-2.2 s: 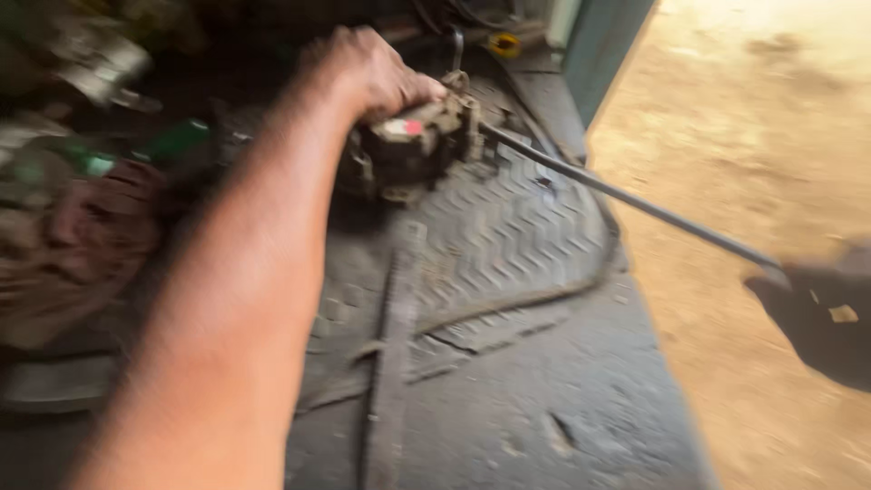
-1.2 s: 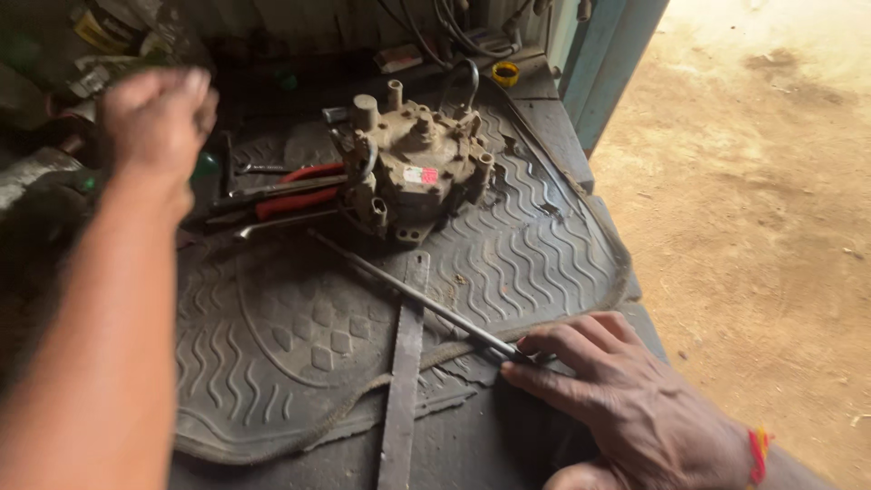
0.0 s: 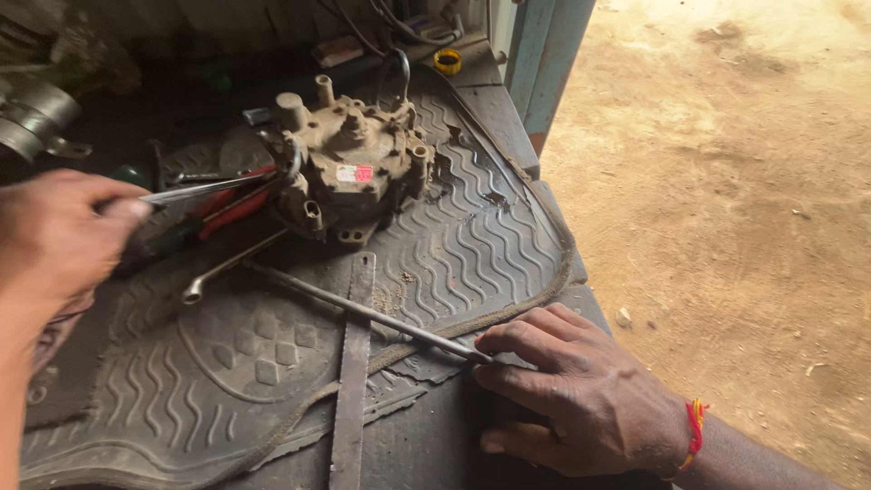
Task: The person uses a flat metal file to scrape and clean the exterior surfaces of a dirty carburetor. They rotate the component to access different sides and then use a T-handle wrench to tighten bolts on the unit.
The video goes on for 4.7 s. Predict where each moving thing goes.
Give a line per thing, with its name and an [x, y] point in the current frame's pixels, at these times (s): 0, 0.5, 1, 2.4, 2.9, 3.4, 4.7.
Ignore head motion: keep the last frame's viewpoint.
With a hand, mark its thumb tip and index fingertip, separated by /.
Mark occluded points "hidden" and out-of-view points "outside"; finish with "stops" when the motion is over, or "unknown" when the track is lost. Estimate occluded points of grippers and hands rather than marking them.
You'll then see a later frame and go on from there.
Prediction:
T-handle socket wrench: [401, 327] [418, 338] stops
straight double-ended ring spanner: [191, 192] [381, 181] [513, 137] [499, 166] [492, 87] [481, 120] [447, 93]
left hand: [138, 197]/[133, 192] [392, 180]/[419, 133] [374, 154]/[343, 115] [365, 152]/[344, 113] [363, 150]/[341, 112] [362, 150]/[344, 114] [359, 141]/[348, 112]
right hand: [486, 446]/[477, 376] [417, 291]/[424, 258] [517, 106]/[505, 107] [484, 172]/[470, 167] [474, 132]/[452, 126] [470, 149]/[461, 129] [434, 72]/[439, 98]

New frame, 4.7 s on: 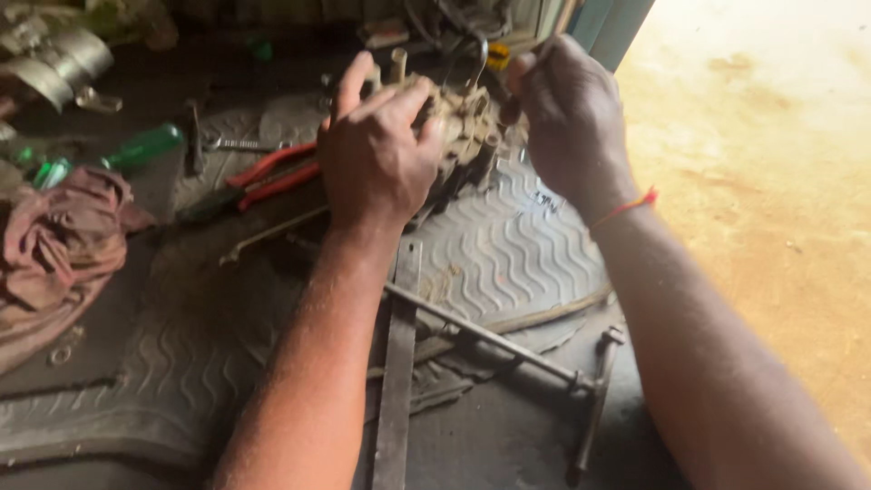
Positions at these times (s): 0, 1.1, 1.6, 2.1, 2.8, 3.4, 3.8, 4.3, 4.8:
straight double-ended ring spanner: [538, 75] [519, 82] [510, 96] [422, 196] [562, 142] [554, 133] [546, 132] [542, 115] [461, 182]
dirty carburetor with red and white sticker: [425, 136] [433, 135] [421, 131] [437, 128] [436, 136] [435, 133] [432, 133] [440, 141] [444, 128]
left hand: [433, 114]/[426, 82] [489, 178]/[461, 129] [472, 177]/[450, 137] [462, 149]/[429, 95] [477, 206]/[469, 117] [482, 207]/[467, 116] [482, 201]/[466, 114] [483, 188]/[472, 119] [476, 176]/[473, 113]
right hand: [535, 50]/[530, 79] [485, 102]/[476, 115] [412, 32]/[367, 59] [400, 225]/[395, 192] [608, 84]/[587, 101] [594, 86]/[574, 105] [576, 93]/[555, 111] [657, 56]/[568, 29] [465, 189]/[465, 167]

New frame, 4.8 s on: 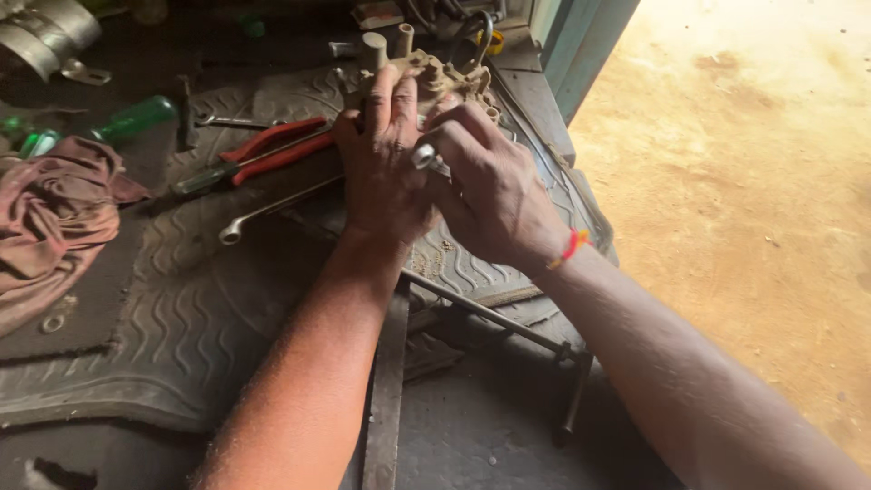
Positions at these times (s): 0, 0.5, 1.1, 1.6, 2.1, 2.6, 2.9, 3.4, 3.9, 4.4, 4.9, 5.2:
T-handle socket wrench: [456, 298] [456, 298] [456, 298] [456, 298] [456, 298] [456, 298] [459, 295] [471, 298] [619, 268] [608, 236] [605, 243] [594, 241]
straight double-ended ring spanner: [438, 163] [512, 101] [537, 130] [539, 131] [515, 113] [231, 249] [211, 285] stops
left hand: [453, 159]/[450, 97] [470, 193]/[446, 100] [468, 189]/[452, 100] [463, 172]/[442, 104] [456, 168]/[443, 109] [457, 155]/[445, 91] [458, 145]/[442, 88] [452, 138]/[440, 92] [485, 149]/[481, 150] [525, 173]/[527, 162] [521, 167]/[515, 157] [517, 168]/[527, 171]
right hand: [438, 162]/[438, 142] [537, 75]/[516, 76] [604, 68]/[581, 82] [593, 74]/[571, 90] [552, 40]/[535, 62] [273, 213]/[213, 173] [477, 290]/[487, 273] [522, 323]/[536, 315] [690, 346]/[679, 324] [673, 298]/[657, 276] [677, 300]/[656, 287] [659, 319]/[652, 291]

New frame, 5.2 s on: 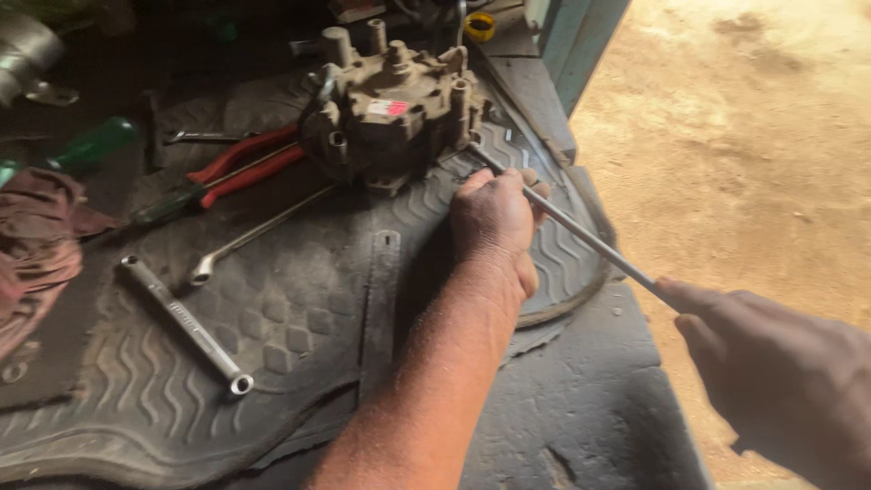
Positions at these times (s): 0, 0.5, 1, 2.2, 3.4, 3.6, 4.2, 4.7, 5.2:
T-handle socket wrench: [606, 250] [622, 258] [616, 280] [628, 263] [643, 250] [634, 267] [632, 275] [622, 277] [641, 260]
left hand: [514, 172]/[527, 174] [504, 163]/[516, 162] [500, 165]/[510, 165] [513, 150]/[530, 150] [523, 165]/[541, 170] [521, 169]/[541, 169] [516, 172]/[532, 176] [513, 171]/[524, 165] [515, 179]/[516, 160]
right hand: [685, 337]/[676, 304] [761, 381]/[726, 341] [827, 410]/[816, 348] [851, 355]/[821, 335] [824, 354]/[808, 307] [813, 348]/[771, 297] [709, 314]/[664, 285] [570, 254]/[583, 267] [572, 221]/[578, 241]

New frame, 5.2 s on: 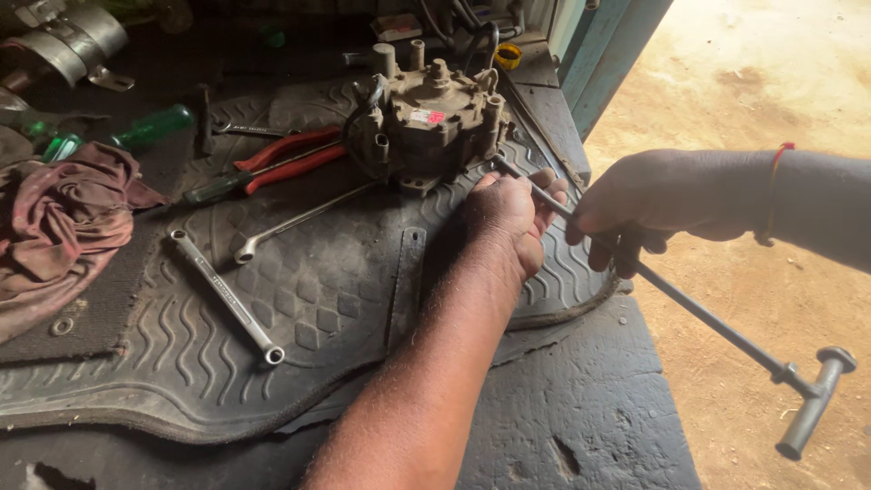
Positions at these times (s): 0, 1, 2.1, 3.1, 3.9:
T-handle socket wrench: [640, 268] [645, 253] [630, 263] [634, 240] [630, 232]
left hand: [526, 184]/[527, 167] [512, 168]/[519, 155] [505, 172]/[510, 160] [526, 149]/[528, 144] [539, 142]/[544, 153]
right hand: [578, 223]/[583, 242] [584, 225]/[585, 239] [582, 255]/[591, 252] [587, 219]/[585, 238] [598, 199]/[591, 221]

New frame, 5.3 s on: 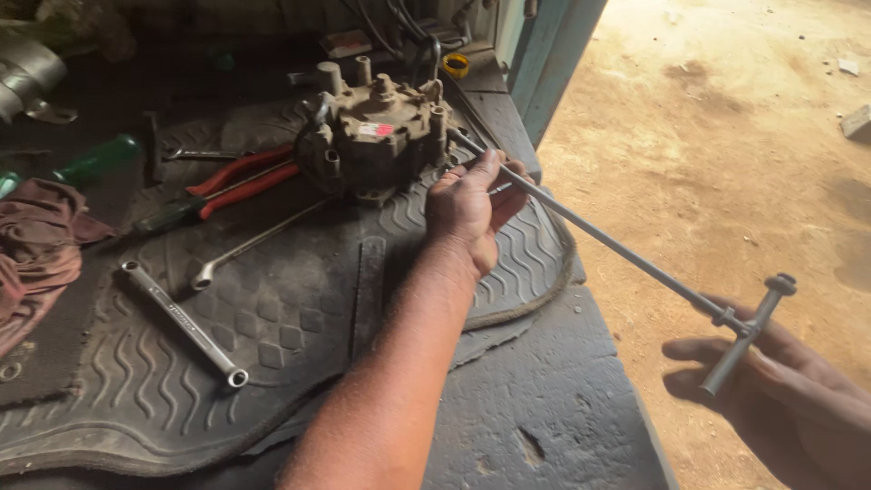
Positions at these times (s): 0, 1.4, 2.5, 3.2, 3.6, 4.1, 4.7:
T-handle socket wrench: [592, 230] [589, 231] [581, 229] [592, 229] [591, 254] [559, 286] [551, 279]
left hand: [491, 152]/[501, 159] [498, 155]/[510, 157] [487, 159]/[503, 155] [489, 155]/[502, 154] [500, 166]/[510, 168] [442, 198]/[450, 191] [439, 206]/[449, 193]
right hand: [739, 346]/[719, 301] [589, 228]/[585, 242] [576, 221]/[567, 235] [576, 238]/[598, 239] [571, 264]/[567, 274] [529, 274]/[525, 297] [503, 275]/[531, 286]

